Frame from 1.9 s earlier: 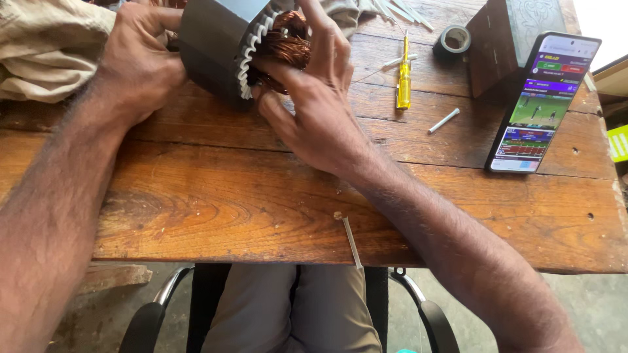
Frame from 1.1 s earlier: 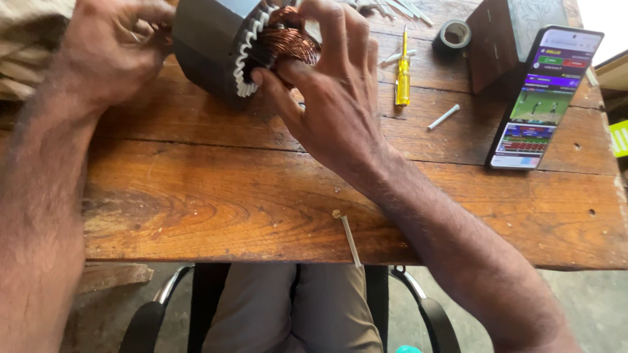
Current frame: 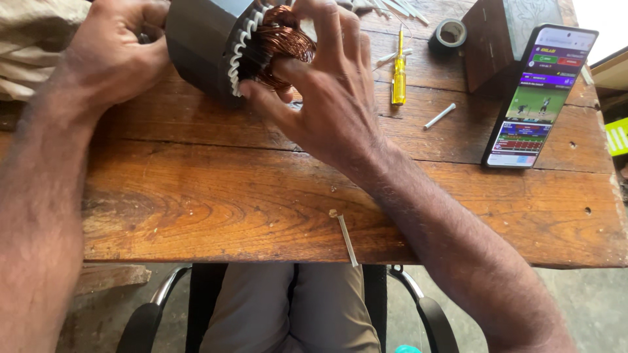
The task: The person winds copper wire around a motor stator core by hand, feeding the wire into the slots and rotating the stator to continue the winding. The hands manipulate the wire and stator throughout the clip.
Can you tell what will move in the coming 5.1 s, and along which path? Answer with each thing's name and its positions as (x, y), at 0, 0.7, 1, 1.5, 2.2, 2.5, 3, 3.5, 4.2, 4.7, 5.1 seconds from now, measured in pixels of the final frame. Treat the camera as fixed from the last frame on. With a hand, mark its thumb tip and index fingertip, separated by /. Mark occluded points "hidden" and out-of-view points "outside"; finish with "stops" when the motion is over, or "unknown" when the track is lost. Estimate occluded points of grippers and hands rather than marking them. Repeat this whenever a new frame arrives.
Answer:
left hand: (186, 28)/(180, 55) (193, 20)/(202, 44) (194, 23)/(197, 33) (189, 42)/(200, 35) (198, 46)/(200, 14) (194, 52)/(192, 39) (194, 53)/(189, 32) (192, 49)/(189, 25) (185, 41)/(204, 24) (193, 39)/(196, 27) (185, 59)/(196, 52)
right hand: (247, 96)/(285, 86) (260, 80)/(282, 77) (268, 79)/(283, 79) (273, 89)/(273, 64) (270, 88)/(277, 66) (272, 87)/(280, 67) (276, 89)/(277, 67) (273, 85)/(276, 68) (275, 88)/(279, 72) (271, 89)/(273, 76) (262, 93)/(264, 73)

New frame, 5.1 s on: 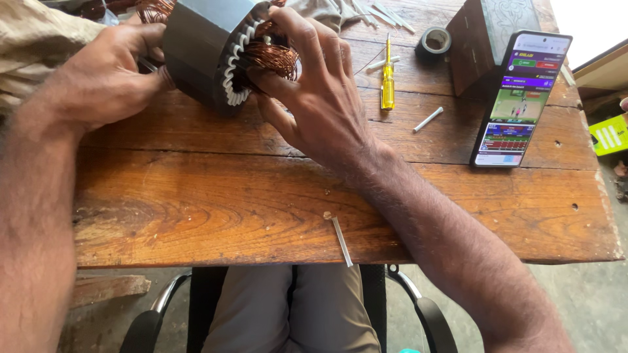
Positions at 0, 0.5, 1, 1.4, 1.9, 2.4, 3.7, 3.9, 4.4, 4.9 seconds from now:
copper wire coil: (273, 59) (271, 59) (270, 61) (269, 60) (269, 59) (268, 60) (270, 57) (273, 50) stops
left hand: (181, 71)/(192, 64) (186, 54)/(191, 22) (180, 56)/(192, 31) (187, 52)/(194, 26) (181, 52)/(191, 29) (181, 55)/(189, 31) (191, 56)/(192, 63) (195, 50)/(192, 50) (169, 43)/(187, 34) (181, 39)/(209, 42)
right hand: (257, 102)/(258, 83) (252, 92)/(250, 78) (252, 98)/(247, 80) (252, 100)/(247, 82) (251, 102)/(249, 83) (254, 100)/(246, 82) (258, 92)/(252, 85) (260, 85)/(257, 87) (255, 81)/(272, 78) (249, 86)/(266, 79)

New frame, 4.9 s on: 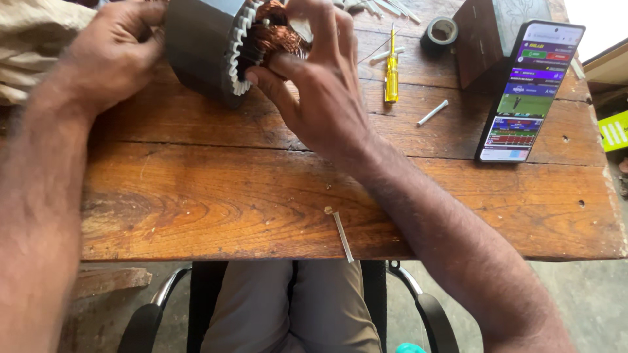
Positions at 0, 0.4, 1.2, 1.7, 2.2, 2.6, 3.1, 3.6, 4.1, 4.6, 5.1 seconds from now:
dark metal motor stator core: (213, 42) (213, 41) (213, 45) (212, 45) (214, 45) (215, 42) (228, 42) (233, 48) (232, 47) (239, 50) (234, 43)
copper wire coil: (276, 39) (277, 40) (276, 39) (277, 49) (278, 49) (280, 48) (286, 47) (291, 40) (296, 36) (299, 33) (292, 42)
left hand: (180, 29)/(210, 32) (192, 55)/(193, 32) (193, 51)/(198, 40) (174, 53)/(192, 33) (176, 56)/(200, 27) (185, 50)/(204, 34) (202, 47)/(206, 32) (197, 30)/(186, 54) (202, 19)/(185, 57) (192, 37)/(187, 37) (206, 42)/(204, 23)
right hand: (250, 78)/(267, 71) (264, 90)/(268, 67) (272, 82)/(278, 72) (553, 50)/(505, 22) (622, 91)/(612, 97) outside/(615, 93) (352, 101)/(363, 83) (280, 76)/(287, 67) (275, 74)/(286, 67) (279, 71)/(288, 62) (291, 85)/(295, 72)

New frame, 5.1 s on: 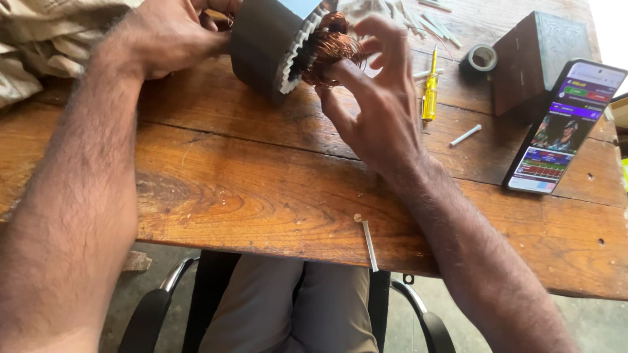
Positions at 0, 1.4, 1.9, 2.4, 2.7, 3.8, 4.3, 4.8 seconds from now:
dark metal motor stator core: (276, 43) (266, 40) (265, 40) (267, 36) (287, 27) (278, 46) (276, 59) (272, 54)
copper wire coil: (332, 49) (325, 49) (326, 48) (331, 45) (328, 61) (330, 44) (334, 72) (331, 48)
left hand: (250, 38)/(248, 20) (226, 39)/(237, 11) (247, 27)/(240, 13) outside/(238, 7) (244, 5)/outside unknown
right hand: (325, 90)/(331, 78) (310, 89)/(314, 74) (310, 88)/(312, 73) (311, 87)/(314, 74) (354, 174)/(364, 139) (331, 72)/(345, 77) (323, 89)/(323, 57) (314, 91)/(323, 76)

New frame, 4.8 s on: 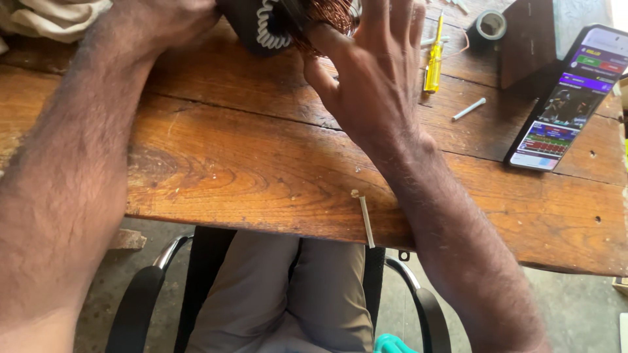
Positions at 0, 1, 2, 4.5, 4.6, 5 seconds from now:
dark metal motor stator core: (265, 20) (274, 10) outside (279, 11) (280, 10) (281, 6)
copper wire coil: (329, 14) (342, 2) outside (348, 1) stops
right hand: (310, 61)/(319, 45) (322, 49)/(324, 29) (311, 41)/(328, 24) (333, 43)/(341, 30) (330, 48)/(340, 29) (320, 53)/(337, 33)

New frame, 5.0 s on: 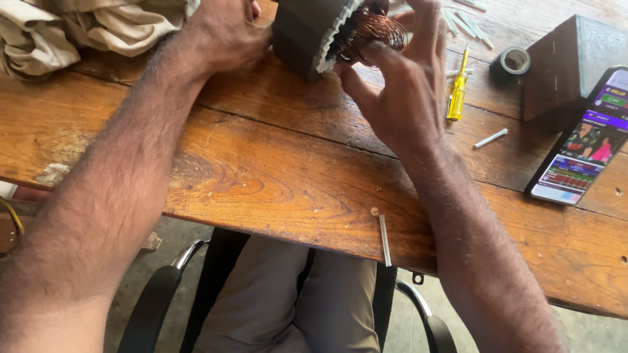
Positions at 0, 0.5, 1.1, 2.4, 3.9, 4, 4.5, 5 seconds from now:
dark metal motor stator core: (314, 31) (322, 24) (323, 20) (318, 21) stops
left hand: (276, 23)/(259, 26) (265, 33)/outside (265, 30)/outside (282, 30)/(297, 12) (283, 13)/(292, 22) (286, 12)/(291, 25) (288, 39)/(287, 1) (268, 24)/outside
right hand: (348, 76)/(365, 58) (351, 70)/(365, 45) (349, 67)/(359, 51) (341, 68)/(347, 51) (333, 76)/(351, 65) (338, 71)/(354, 62) (349, 75)/(358, 56) (350, 66)/(358, 55)

